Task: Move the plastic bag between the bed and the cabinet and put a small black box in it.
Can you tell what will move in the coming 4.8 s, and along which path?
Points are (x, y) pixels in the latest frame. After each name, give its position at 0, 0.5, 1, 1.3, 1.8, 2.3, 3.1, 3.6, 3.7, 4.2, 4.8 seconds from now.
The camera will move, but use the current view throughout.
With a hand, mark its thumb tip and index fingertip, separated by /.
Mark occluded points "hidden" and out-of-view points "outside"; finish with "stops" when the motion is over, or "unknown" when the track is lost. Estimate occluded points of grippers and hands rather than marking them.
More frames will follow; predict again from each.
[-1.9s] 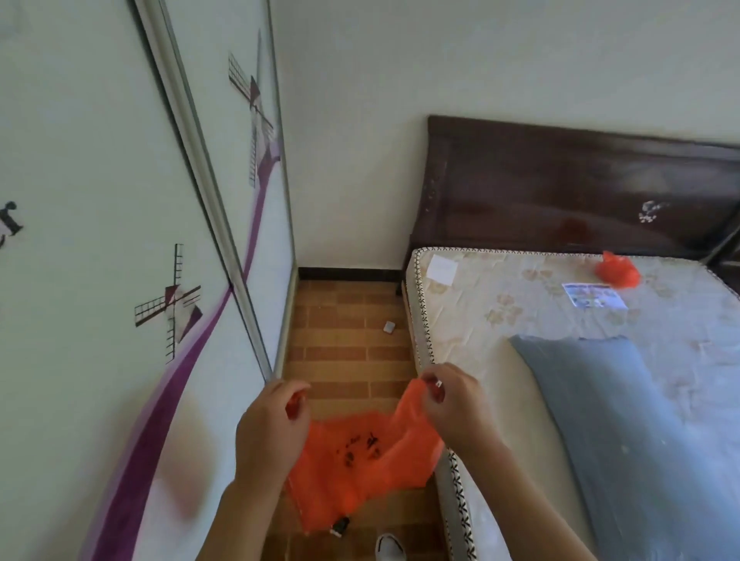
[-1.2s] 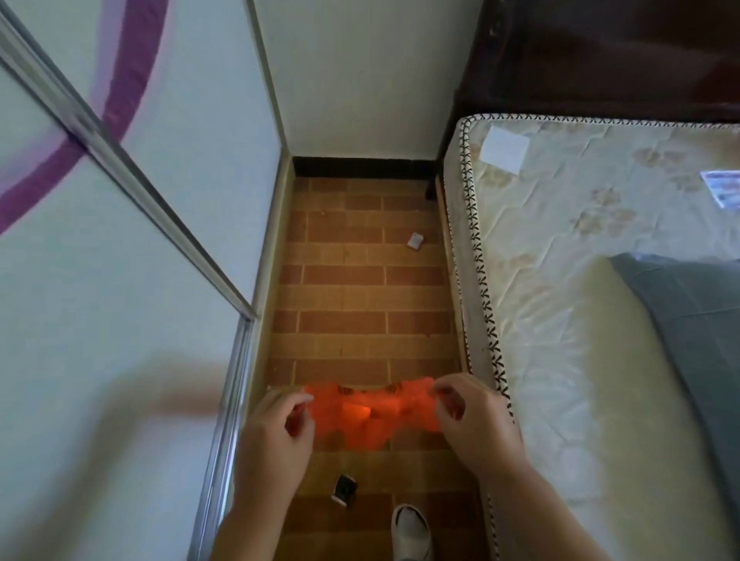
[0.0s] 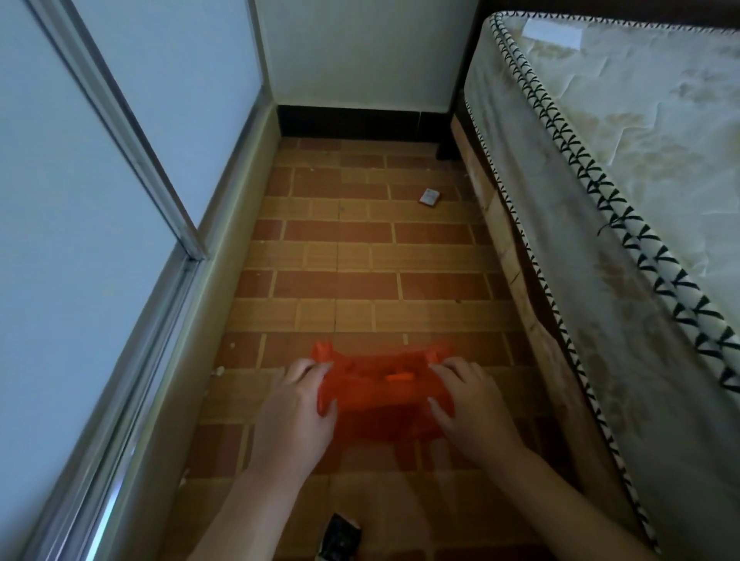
red plastic bag: (383, 391) (381, 395) (379, 393) (379, 394) (383, 397) (375, 412) (386, 415) (384, 414) (382, 413) (379, 406) (385, 404)
left hand: (339, 398)/(333, 357) (304, 418)/(303, 410) (385, 447)/(388, 402) (352, 454)/(364, 412) (360, 462)/(366, 443) (354, 483)/(358, 467) (343, 442)/(356, 394) (356, 439)/(363, 398) (369, 435)/(375, 387) (363, 418)/(341, 361) (364, 411)/(360, 371)
right hand: (429, 398)/(430, 366) (439, 432)/(434, 419) (385, 364)/(384, 331) (394, 373)/(383, 359) (391, 334)/(385, 339) (381, 360)/(375, 348) (431, 434)/(406, 414) (407, 431)/(385, 394) (398, 414)/(388, 376) (398, 414)/(388, 343) (402, 410)/(409, 347)

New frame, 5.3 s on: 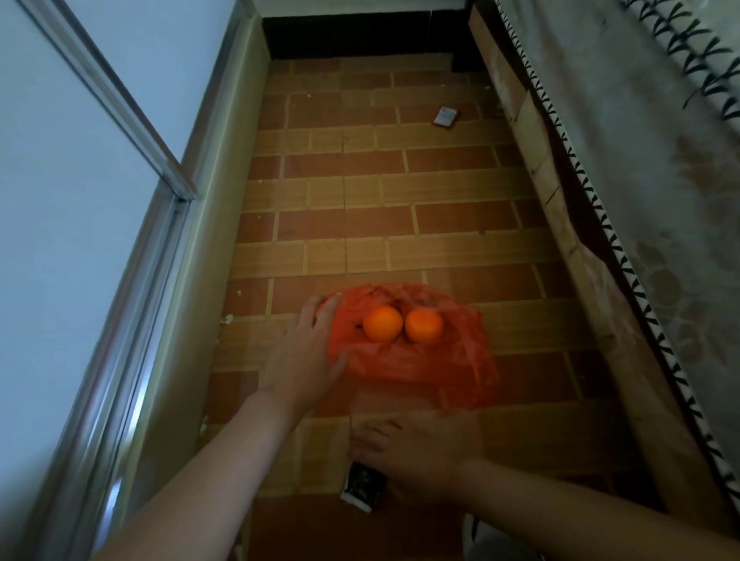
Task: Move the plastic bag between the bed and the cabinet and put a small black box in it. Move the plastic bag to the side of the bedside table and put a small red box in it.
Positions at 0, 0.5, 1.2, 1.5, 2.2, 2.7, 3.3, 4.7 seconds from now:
red plastic bag: (407, 347) (396, 350) (392, 346) (398, 343) (418, 342) (414, 327) hidden hidden
small black box: (364, 486) (361, 491) (393, 322) (366, 325) (379, 328) (375, 319) hidden hidden
left hand: (350, 348)/(336, 291) (329, 356)/(315, 310) (337, 342)/(330, 314) (331, 312)/(331, 324) (367, 290)/(360, 303) (340, 290)/(341, 306) unknown
right hand: (386, 478)/(348, 439) (374, 484)/(345, 456) (402, 337)/(401, 313) (374, 340)/(373, 317) (479, 348)/(487, 309) (493, 294)/(487, 294) unknown

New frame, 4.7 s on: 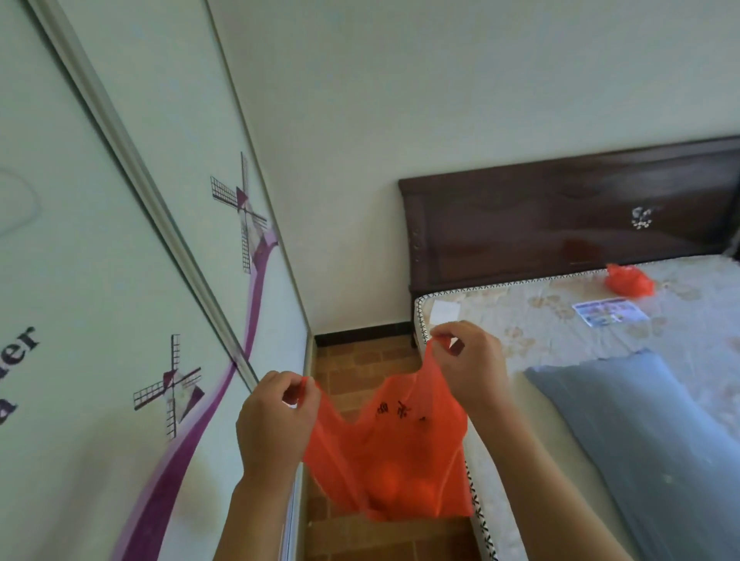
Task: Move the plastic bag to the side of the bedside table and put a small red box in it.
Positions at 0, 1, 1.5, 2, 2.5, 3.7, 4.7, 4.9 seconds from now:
red plastic bag: (391, 449) (406, 326) (370, 249) (364, 243) (364, 273) (371, 352) (368, 367) (371, 370)
left hand: (311, 383)/(310, 387) (357, 279)/(358, 282) (338, 234)/(337, 238) (336, 233)/(335, 236) (342, 273)/(341, 274) (358, 339)/(356, 342) (366, 355)/(366, 347) (370, 364)/(373, 356)
right hand: (438, 343)/(430, 335) (440, 271)/(433, 266) (406, 231)/(401, 225) (393, 231)/(389, 226) (387, 265)/(383, 260) (385, 346)/(384, 343) (376, 374)/(372, 366) (375, 376)/(373, 361)

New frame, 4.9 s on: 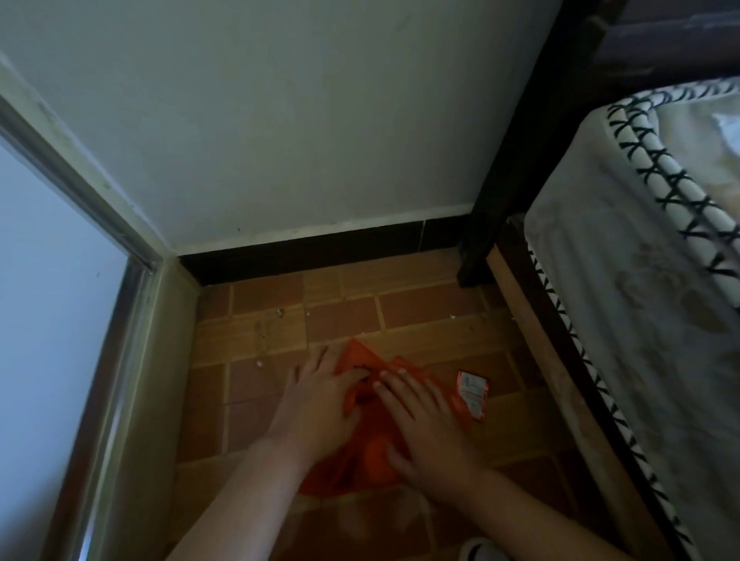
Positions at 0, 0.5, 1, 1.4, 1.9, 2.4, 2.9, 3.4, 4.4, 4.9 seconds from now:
red plastic bag: (370, 422) (370, 435) (361, 444) (362, 451) (362, 441) (377, 438) (392, 431) (383, 435) (364, 439) (361, 438)
small red box: (472, 394) (472, 394) (472, 394) (472, 394) (472, 394) (472, 394) (465, 391) (472, 398) (381, 413) (382, 404)
left hand: (366, 401)/(373, 360) (356, 428)/(347, 377) (326, 454)/(326, 387) (314, 463)/(325, 393) (343, 458)/(355, 397) (352, 451)/(348, 407) (377, 432)/(371, 398) (360, 433)/(359, 403) (321, 434)/(324, 412) (316, 432)/(315, 405)
right hand: (387, 446)/(375, 382) (379, 525)/(362, 470) (355, 538)/(347, 515) (408, 422)/(383, 397) (390, 452)/(363, 422) (427, 423)/(412, 396) (460, 411)/(466, 370) (466, 418)/(475, 392) (379, 437)/(375, 385) (391, 438)/(379, 393)

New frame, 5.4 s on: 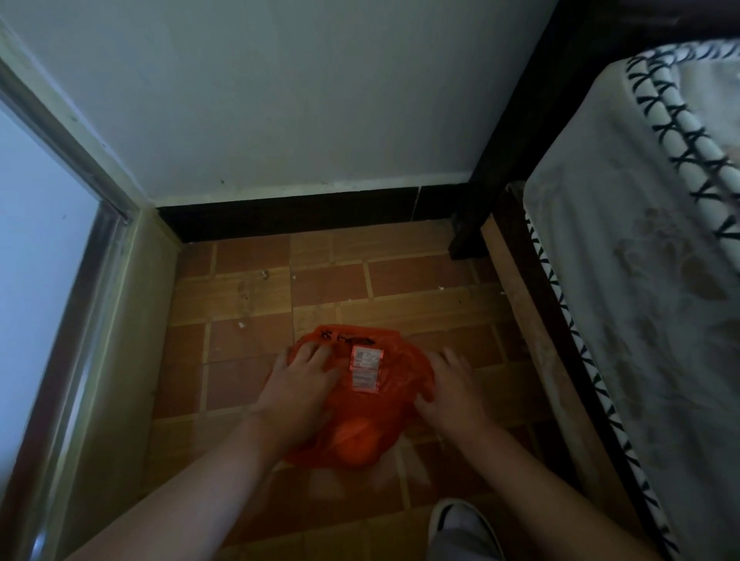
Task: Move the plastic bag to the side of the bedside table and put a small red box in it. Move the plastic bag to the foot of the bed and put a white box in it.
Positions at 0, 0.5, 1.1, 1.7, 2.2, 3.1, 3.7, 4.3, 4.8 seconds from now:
red plastic bag: (358, 397) (365, 397) (356, 359) hidden hidden hidden hidden hidden hidden
small red box: (367, 369) (370, 367) (366, 343) hidden hidden hidden hidden hidden hidden
left hand: (335, 408)/(345, 366) (349, 354)/(342, 342) (311, 330)/(311, 320) unknown
right hand: (414, 391)/(416, 353) (416, 353)/(410, 339) (408, 315)/(401, 301) unknown

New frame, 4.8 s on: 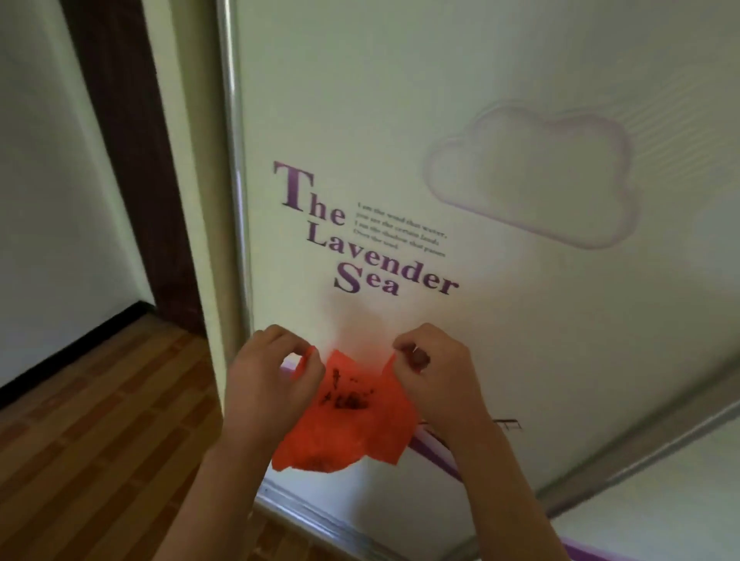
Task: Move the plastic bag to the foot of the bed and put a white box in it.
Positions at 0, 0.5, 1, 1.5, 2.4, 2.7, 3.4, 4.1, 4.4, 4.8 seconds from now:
red plastic bag: (347, 416) (200, 434) (69, 557) outside outside outside outside outside outside outside
left hand: (315, 356)/(311, 358) (116, 394)/(114, 399) outside outside outside outside outside outside outside outside
right hand: (403, 359)/(396, 349) (231, 349)/(223, 343) (83, 413)/(69, 406) outside outside outside outside outside outside outside

